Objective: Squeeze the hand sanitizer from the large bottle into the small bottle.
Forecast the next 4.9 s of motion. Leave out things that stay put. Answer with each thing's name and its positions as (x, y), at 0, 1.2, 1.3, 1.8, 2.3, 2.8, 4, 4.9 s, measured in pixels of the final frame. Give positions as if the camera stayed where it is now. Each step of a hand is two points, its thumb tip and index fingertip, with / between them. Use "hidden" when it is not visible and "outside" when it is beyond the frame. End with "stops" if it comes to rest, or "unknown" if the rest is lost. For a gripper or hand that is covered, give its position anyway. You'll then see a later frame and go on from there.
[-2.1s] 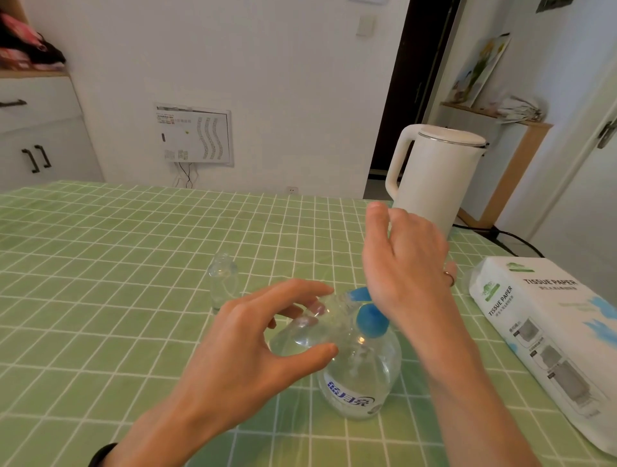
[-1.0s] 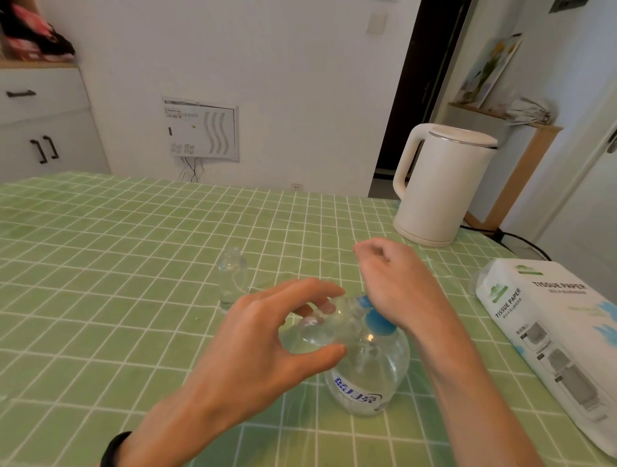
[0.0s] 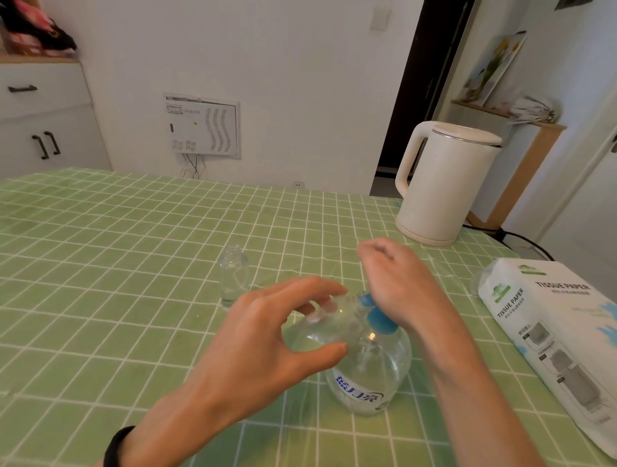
right hand: (364, 242)/(351, 244) (362, 245)/(361, 268) (360, 243)/(363, 264) (358, 242)/(346, 256) (361, 233)/(357, 230) (365, 228)/(359, 230) (362, 229)/(348, 246) (361, 238)/(370, 261)

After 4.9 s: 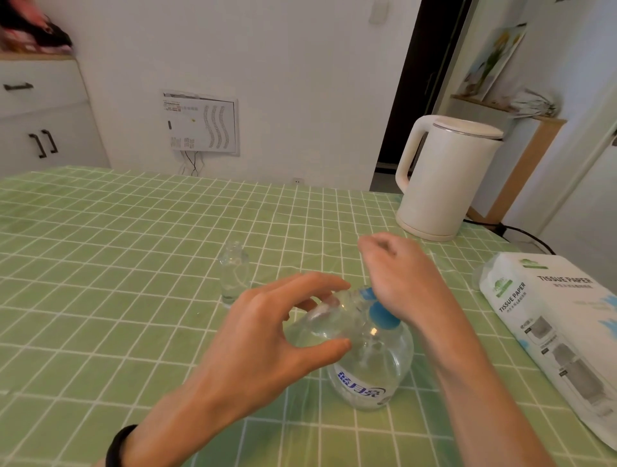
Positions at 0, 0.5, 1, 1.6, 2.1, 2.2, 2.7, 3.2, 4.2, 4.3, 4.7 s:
left hand: (351, 348)/(350, 288) (350, 347)/(350, 287) (354, 348)/(354, 285) (352, 348)/(353, 286) (349, 344)/(351, 281) (350, 343)/(353, 278) (351, 348)/(356, 279) (353, 349)/(356, 279) (351, 347)/(353, 279) (350, 348)/(354, 281) (350, 343)/(353, 275)
right hand: (362, 233)/(371, 256) (365, 229)/(375, 257) (364, 219)/(372, 246) (367, 224)/(364, 246) (365, 225)/(353, 244) (365, 226)/(354, 246) (362, 226)/(353, 245) (360, 236)/(369, 261) (361, 249)/(356, 258) (358, 244)/(347, 263) (363, 237)/(351, 259)

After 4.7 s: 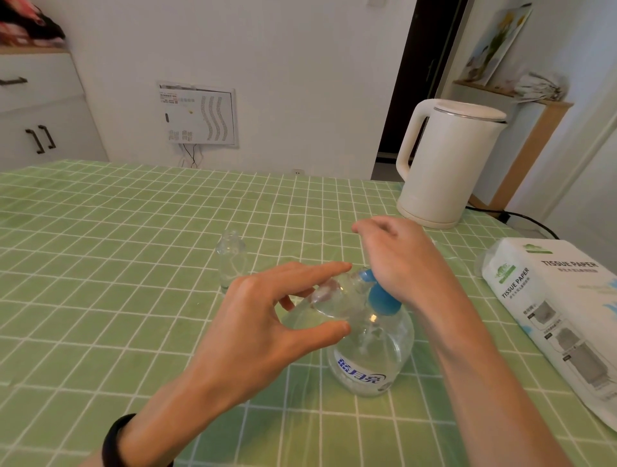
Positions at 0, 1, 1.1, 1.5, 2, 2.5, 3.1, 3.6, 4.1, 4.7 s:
right hand: (362, 224)/(350, 247) (368, 210)/(376, 200) (368, 208)/(373, 202) (362, 214)/(362, 213) (361, 229)/(350, 230) (361, 225)/(349, 226) (360, 226)/(354, 224) (361, 216)/(355, 214) stops

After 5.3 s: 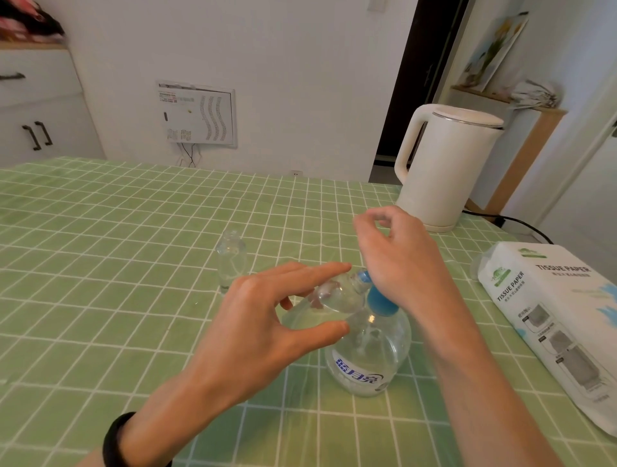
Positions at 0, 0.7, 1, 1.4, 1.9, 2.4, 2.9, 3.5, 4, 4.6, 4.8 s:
right hand: (357, 212)/(359, 209) (364, 208)/(371, 201) (364, 210)/(368, 206) (363, 219)/(363, 216) (364, 207)/(364, 208) (364, 208)/(364, 210) (363, 214)/(361, 214) (367, 214)/(367, 211) (365, 219)/(364, 215) (364, 218)/(359, 216) (365, 210)/(361, 210)

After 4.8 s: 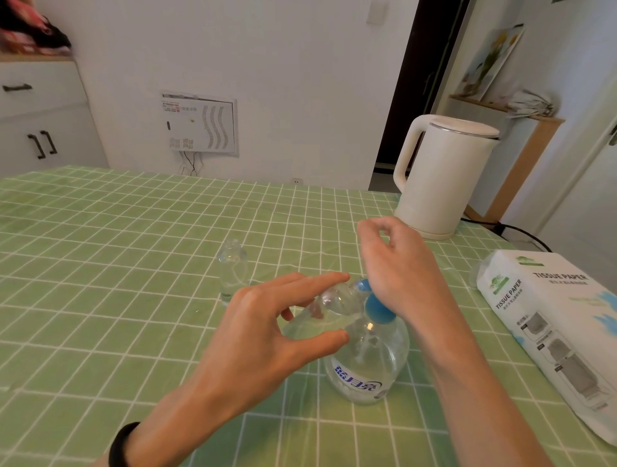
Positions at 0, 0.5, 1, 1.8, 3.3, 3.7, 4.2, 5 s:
right hand: (363, 219)/(360, 219) (364, 222)/(361, 220) (363, 228)/(357, 226) (361, 224)/(356, 223) (362, 228)/(352, 226) (362, 226)/(353, 224) (364, 232)/(351, 230) (363, 226)/(353, 226)

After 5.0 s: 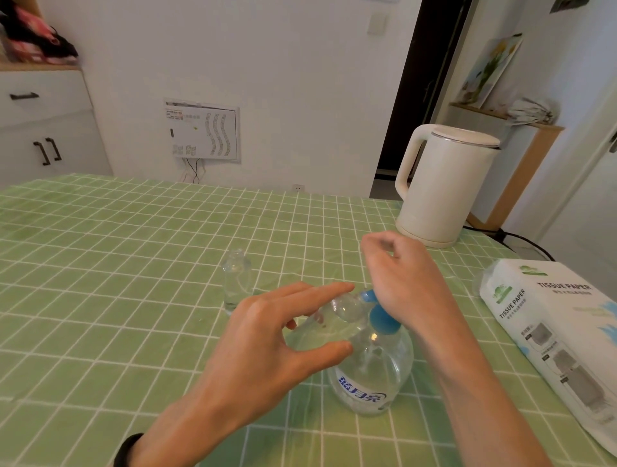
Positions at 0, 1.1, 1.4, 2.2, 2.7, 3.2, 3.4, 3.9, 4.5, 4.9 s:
right hand: (367, 236)/(356, 236) (366, 239)/(353, 239) (368, 240)/(353, 236) (365, 243)/(350, 241) (366, 243)/(350, 241) (367, 238)/(352, 234) (366, 245)/(347, 244) (367, 236)/(351, 233) (377, 233)/(346, 240) (372, 245)/(341, 286)

